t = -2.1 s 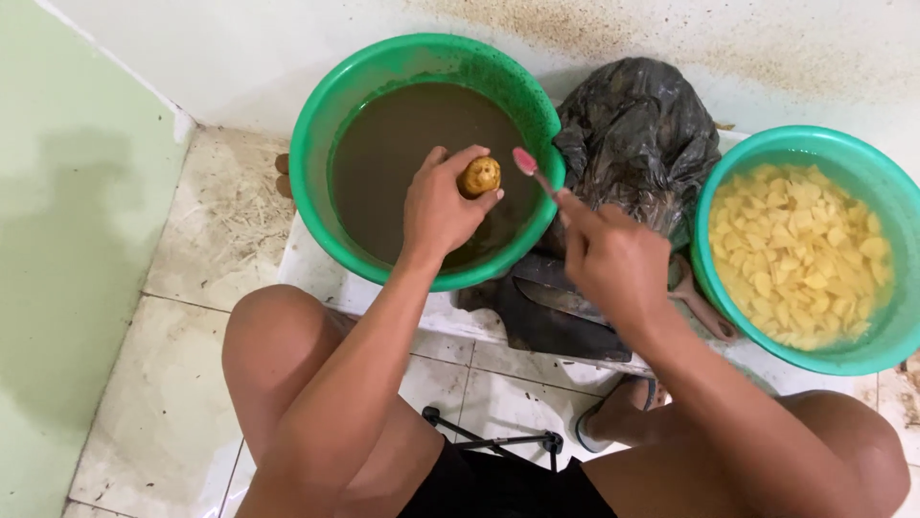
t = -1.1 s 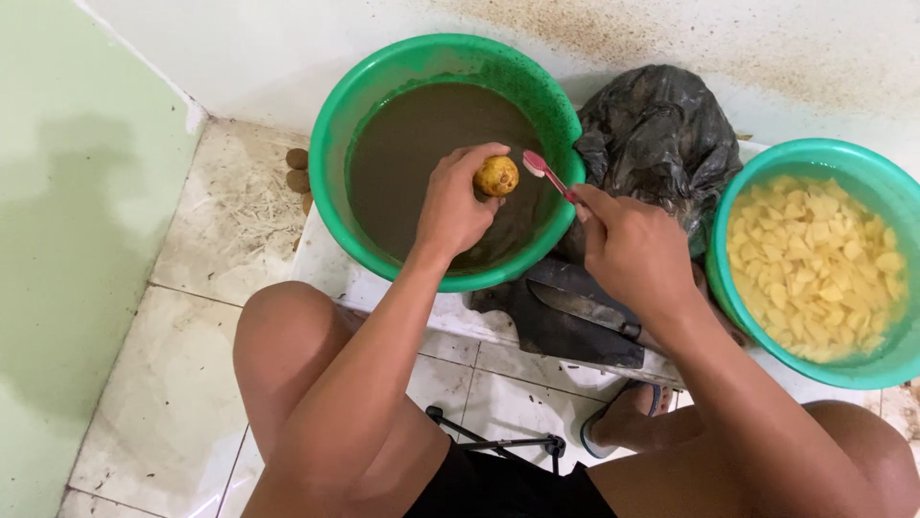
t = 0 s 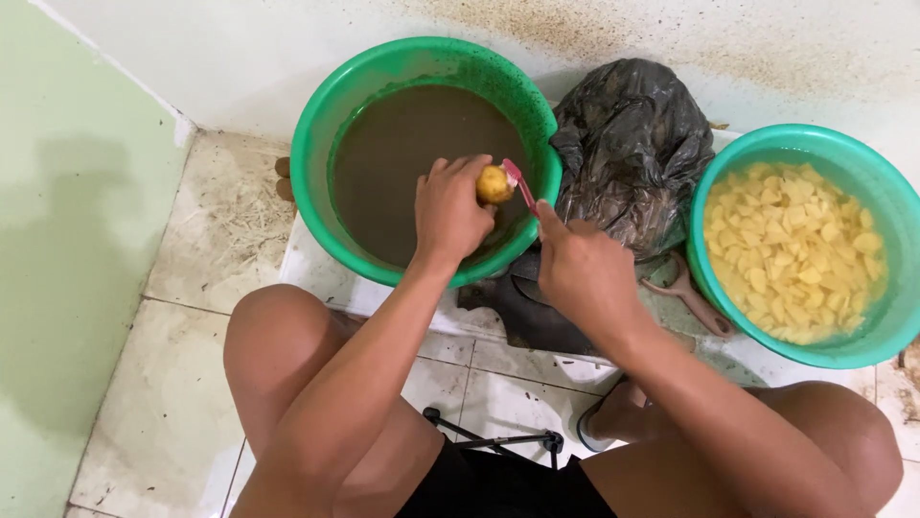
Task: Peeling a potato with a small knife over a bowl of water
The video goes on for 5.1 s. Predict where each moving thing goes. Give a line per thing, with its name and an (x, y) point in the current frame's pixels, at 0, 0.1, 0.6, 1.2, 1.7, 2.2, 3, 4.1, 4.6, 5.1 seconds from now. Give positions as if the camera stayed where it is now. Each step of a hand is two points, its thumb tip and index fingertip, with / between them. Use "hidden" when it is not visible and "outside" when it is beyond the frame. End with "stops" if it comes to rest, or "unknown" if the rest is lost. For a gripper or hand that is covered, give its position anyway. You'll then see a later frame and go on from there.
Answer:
small yellow potato: (493, 184) (494, 188) (480, 188) (489, 192) (478, 177) (483, 177) (480, 186) (464, 163) (473, 177) (482, 185)
pink toothbrush: (526, 193) (527, 197) (520, 206) (516, 202) (509, 190) (517, 184) (505, 212) (491, 225) (515, 186) (521, 201)
left hand: (487, 207)/(487, 161) (490, 211)/(490, 164) (501, 213)/(486, 164) (501, 217)/(486, 165) (499, 207)/(483, 152) (505, 198)/(475, 146) (488, 212)/(480, 146) (472, 165)/(469, 140) (470, 153)/(478, 151) (486, 172)/(494, 157)
right hand: (548, 240)/(537, 210) (552, 237)/(540, 208) (546, 247)/(536, 218) (538, 248)/(529, 212) (530, 233)/(526, 203) (536, 227)/(530, 191) (538, 260)/(521, 222) (508, 235)/(514, 242) (551, 217)/(538, 192) (553, 254)/(538, 214)

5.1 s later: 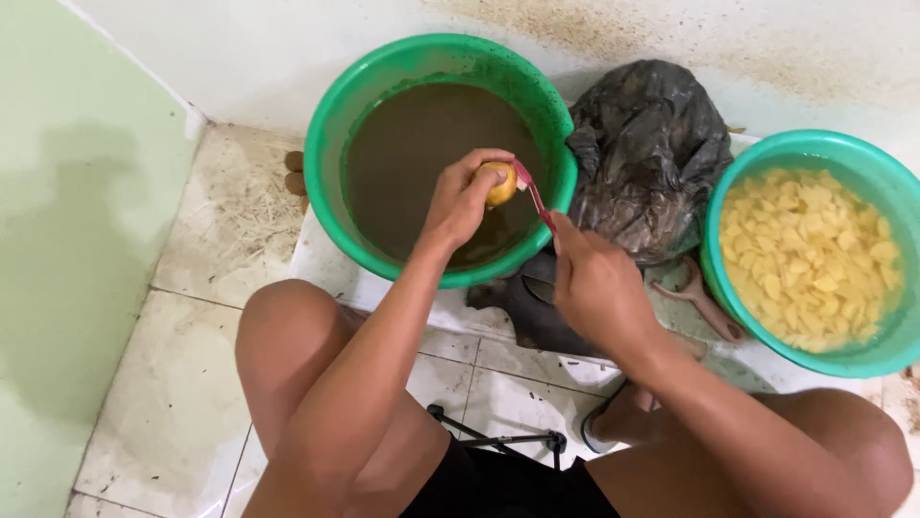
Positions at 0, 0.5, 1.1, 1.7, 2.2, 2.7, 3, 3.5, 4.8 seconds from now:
small yellow potato: (497, 183) (500, 202) (502, 179) (496, 179) (482, 179) (481, 172) (491, 179) (500, 193) (513, 181)
pink toothbrush: (538, 200) (530, 207) (543, 196) (517, 202) (525, 186) (506, 223) (526, 177) (520, 189) (547, 194)
left hand: (503, 170)/(510, 154) (506, 198)/(513, 151) (516, 205)/(504, 150) (524, 207)/(508, 166) (504, 196)/(480, 156) (497, 194)/(476, 140) (498, 200)/(488, 152) (516, 216)/(505, 174) (528, 213)/(519, 160)
right hand: (568, 254)/(554, 214) (563, 257)/(548, 219) (570, 244)/(557, 210) (551, 251)/(538, 211) (554, 231)/(543, 198) (544, 228)/(530, 222) (555, 210)/(543, 194) (546, 251)/(537, 209) (573, 249)/(565, 213)

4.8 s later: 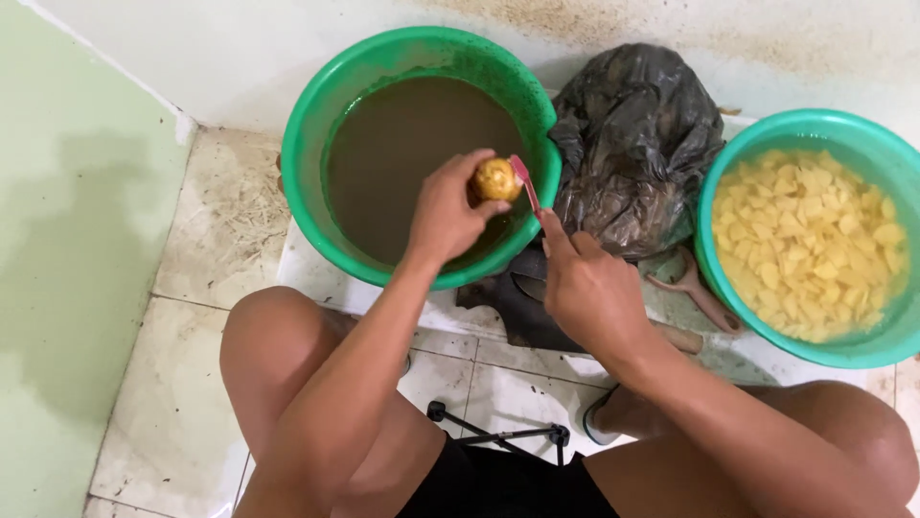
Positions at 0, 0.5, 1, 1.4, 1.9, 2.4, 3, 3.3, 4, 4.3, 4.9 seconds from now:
small yellow potato: (496, 180) (488, 164) (478, 176) (485, 182) (478, 176) (481, 177) (477, 173) (479, 172) (477, 174) (484, 186) (464, 170)
pink toothbrush: (530, 193) (527, 185) (503, 193) (509, 182) (508, 208) (515, 202) (506, 207) (506, 205) (508, 192) (505, 197) (492, 196)
left hand: (512, 213)/(501, 158) (477, 162)/(473, 132) (469, 158)/(482, 159) (478, 161)/(482, 162) (480, 163)/(467, 162) (475, 165)/(474, 145) (472, 154)/(476, 153) (474, 151)/(480, 151) (475, 154)/(480, 153) (472, 157)/(488, 167) (467, 147)/(468, 142)
right hand: (558, 249)/(550, 211) (548, 248)/(541, 206) (528, 263)/(518, 213) (527, 257)/(518, 206) (530, 259)/(521, 219) (535, 251)/(531, 211) (525, 261)/(521, 217) (526, 262)/(522, 219) (526, 262)/(522, 214) (524, 264)/(518, 214) (516, 263)/(506, 212)

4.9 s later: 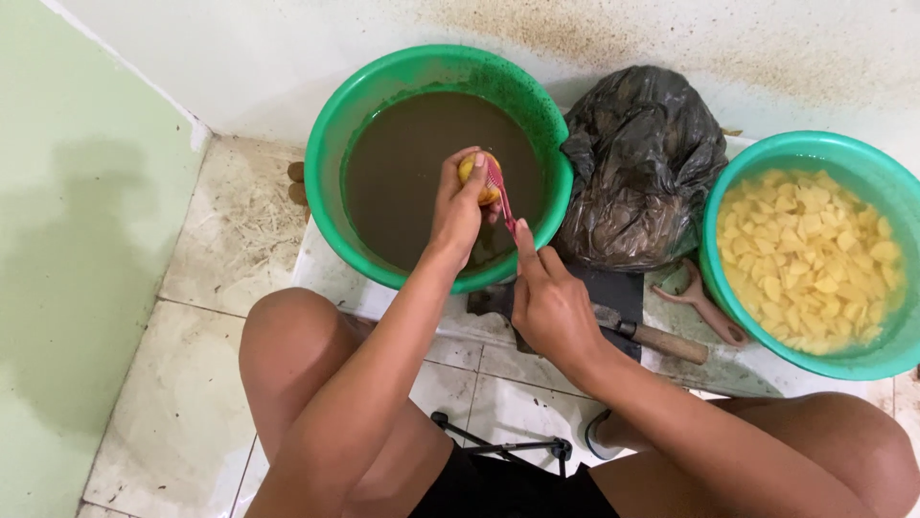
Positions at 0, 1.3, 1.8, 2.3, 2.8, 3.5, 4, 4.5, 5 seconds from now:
small yellow potato: (479, 178) (490, 179) (489, 177) (487, 176) (492, 174) (489, 180) (498, 187) (487, 179) (487, 178)
pink toothbrush: (506, 204) (525, 190) (524, 189) (520, 190) (522, 184) (521, 193) (526, 194) (518, 196) (517, 197)

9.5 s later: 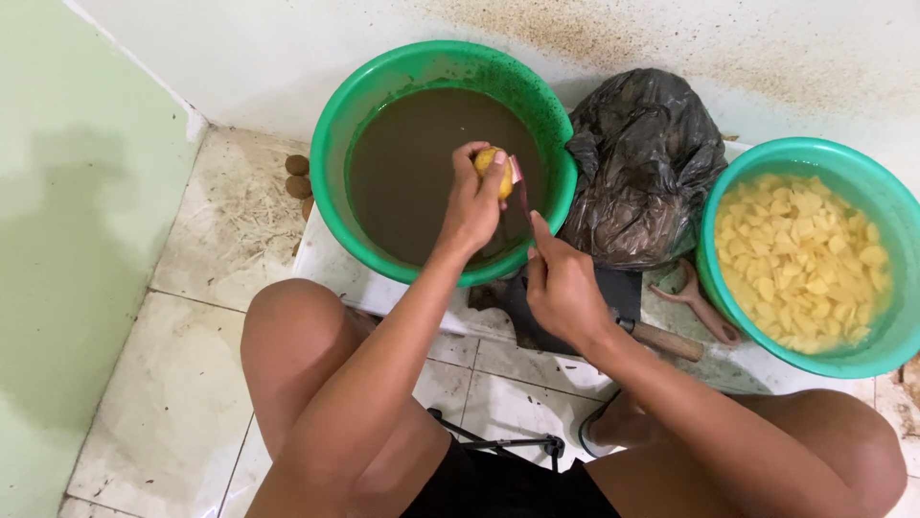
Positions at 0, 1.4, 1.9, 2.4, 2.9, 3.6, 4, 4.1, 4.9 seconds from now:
small yellow potato: (494, 171) (487, 169) (490, 173) (513, 185) (498, 183) (504, 185) (504, 187) (503, 187) (485, 174)
pink toothbrush: (523, 194) (523, 179) (538, 182) (541, 193) (530, 196) (529, 192) (509, 207) (506, 200) (521, 211)
left hand: (494, 153)/(486, 146) (479, 149)/(487, 154) (485, 146)/(489, 151) (519, 172)/(515, 169) (510, 174)/(503, 168) (524, 205)/(501, 160) (517, 209)/(497, 168) (517, 209)/(497, 169) (505, 196)/(481, 150)
right hand: (537, 253)/(534, 211) (552, 225)/(539, 193) (567, 219)/(552, 202) (567, 242)/(555, 211) (554, 250)/(544, 212) (551, 254)/(541, 212) (542, 274)/(521, 227) (542, 274)/(519, 225) (552, 236)/(539, 212)

